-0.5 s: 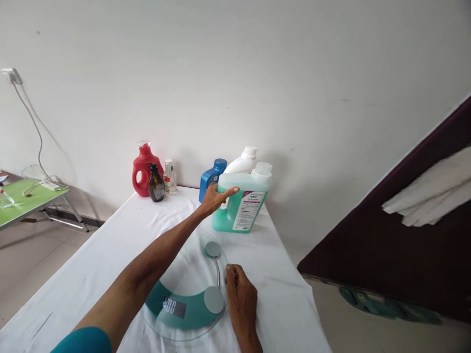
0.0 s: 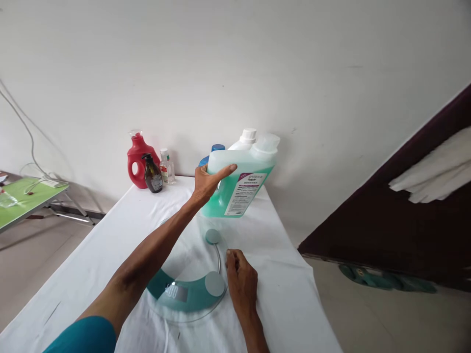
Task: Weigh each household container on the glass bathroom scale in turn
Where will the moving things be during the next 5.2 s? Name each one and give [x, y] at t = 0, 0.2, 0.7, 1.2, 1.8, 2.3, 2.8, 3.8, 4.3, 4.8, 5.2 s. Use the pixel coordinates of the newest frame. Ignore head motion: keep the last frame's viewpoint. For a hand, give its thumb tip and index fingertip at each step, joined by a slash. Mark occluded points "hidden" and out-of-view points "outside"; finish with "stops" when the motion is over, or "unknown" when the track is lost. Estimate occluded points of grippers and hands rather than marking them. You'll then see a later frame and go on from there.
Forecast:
green liquid detergent jug: [237, 181] [213, 190] [175, 220] stops
left hand: [236, 165]/[222, 175] [204, 172]/[189, 185] [154, 203]/[144, 216] [126, 191]/[149, 207] [138, 213]/[148, 226] [142, 213]/[149, 227] [145, 215]/[149, 227] [146, 215]/[150, 227] stops
right hand: [229, 248]/[226, 263] [227, 248]/[225, 261] [224, 251]/[224, 261] stops

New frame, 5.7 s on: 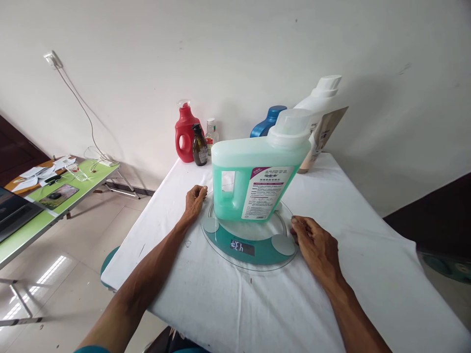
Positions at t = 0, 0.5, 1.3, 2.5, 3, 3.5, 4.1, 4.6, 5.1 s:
green liquid detergent jug: [255, 176] [255, 176] [255, 176] [244, 170] [179, 151] stops
blue plastic bottle: [266, 124] [266, 124] [266, 124] [266, 124] [266, 124] [266, 124] [266, 124] [268, 136] [253, 141]
left hand: [207, 185]/[205, 196] [207, 185]/[205, 195] [201, 179]/[204, 191] [232, 153]/[219, 170] [170, 140]/[162, 157] [171, 139]/[165, 153] [240, 130]/[228, 124] [272, 132]/[261, 132] [256, 135]/[245, 136]
right hand: [292, 219]/[289, 224] [293, 219]/[290, 225] [294, 218]/[290, 225] [296, 217]/[294, 229] [298, 216]/[294, 228] [299, 216]/[295, 229] [302, 215]/[293, 227] [305, 216]/[292, 228] unknown

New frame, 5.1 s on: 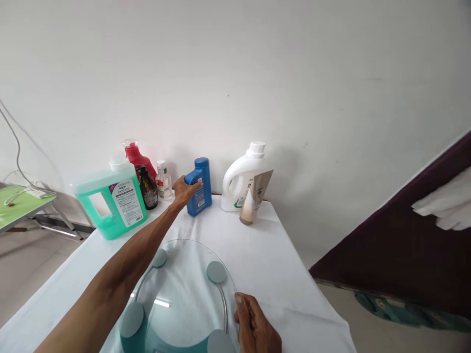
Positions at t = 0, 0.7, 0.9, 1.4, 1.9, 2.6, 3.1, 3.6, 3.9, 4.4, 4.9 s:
blue plastic bottle: [199, 188] [157, 251] [167, 263] [174, 263] stops
left hand: [202, 182]/[192, 182] [156, 247]/[149, 228] [168, 266]/[154, 250] [126, 235]/[152, 240] [137, 242]/[140, 254] [136, 244]/[141, 255] [137, 245]/[141, 256] [138, 245]/[141, 256] stops

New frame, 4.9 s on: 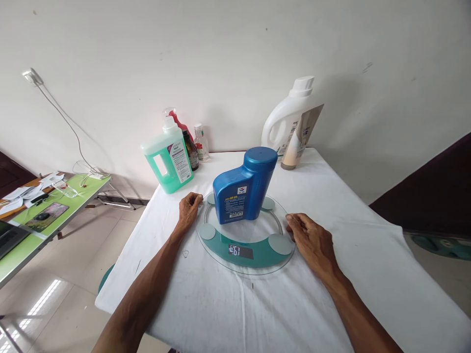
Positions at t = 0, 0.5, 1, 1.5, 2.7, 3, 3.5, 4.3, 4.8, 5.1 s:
blue plastic bottle: [243, 189] [243, 189] [243, 189] [243, 189] [243, 189] [243, 188] [237, 187] [205, 155] stops
left hand: [201, 195]/[202, 201] [202, 195]/[202, 201] [202, 196]/[202, 201] [202, 196]/[202, 201] [203, 185]/[199, 177] [247, 192]/[222, 170] [241, 182]/[224, 179] [210, 146]/[199, 155] [210, 146]/[193, 140] [270, 139]/[249, 125]
right hand: [287, 215]/[286, 225] [287, 215]/[286, 225] [287, 215]/[286, 225] [287, 215]/[285, 224] [287, 216]/[284, 222] [288, 216]/[284, 223] [288, 215]/[285, 223] [290, 213]/[286, 224] [293, 210]/[288, 224] [297, 209]/[291, 225]

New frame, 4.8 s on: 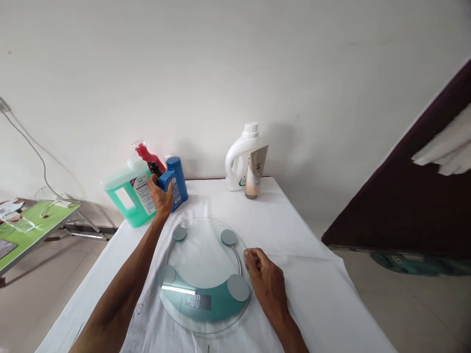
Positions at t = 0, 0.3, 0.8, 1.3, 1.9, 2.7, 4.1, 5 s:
beige squeeze tube: [255, 172] [255, 172] [255, 167] [234, 168] [192, 218] [203, 217] stops
left hand: [174, 179]/[158, 173] [223, 176]/[206, 163] [266, 177]/[255, 174] [252, 175]/[241, 175] [207, 235]/[202, 227] [160, 226]/[171, 229] stops
right hand: [245, 248]/[245, 261] [248, 247]/[247, 262] [248, 246]/[248, 263] [247, 249]/[248, 260] [244, 252]/[244, 258] [240, 251]/[241, 256] [239, 252]/[239, 259] [238, 249]/[238, 254]

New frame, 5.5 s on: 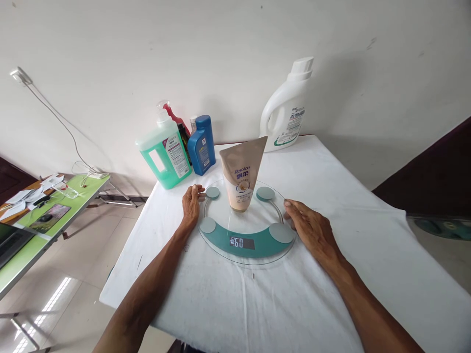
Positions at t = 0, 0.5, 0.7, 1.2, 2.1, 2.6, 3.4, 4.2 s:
beige squeeze tube: [242, 174] [242, 174] [242, 174] [242, 174] [243, 177] [184, 154] [180, 159] [185, 156]
left hand: [194, 183]/[202, 189] [195, 183]/[203, 189] [195, 183]/[203, 189] [195, 183]/[202, 189] [264, 183]/[248, 182] [199, 155]/[193, 158] [188, 159]/[180, 159] [292, 102]/[276, 112]
right hand: [285, 201]/[280, 210] [286, 202]/[281, 211] [287, 202]/[282, 211] [285, 202]/[282, 212] [290, 200]/[289, 218] [291, 199]/[290, 218] [291, 199]/[286, 214] [300, 201]/[286, 214]

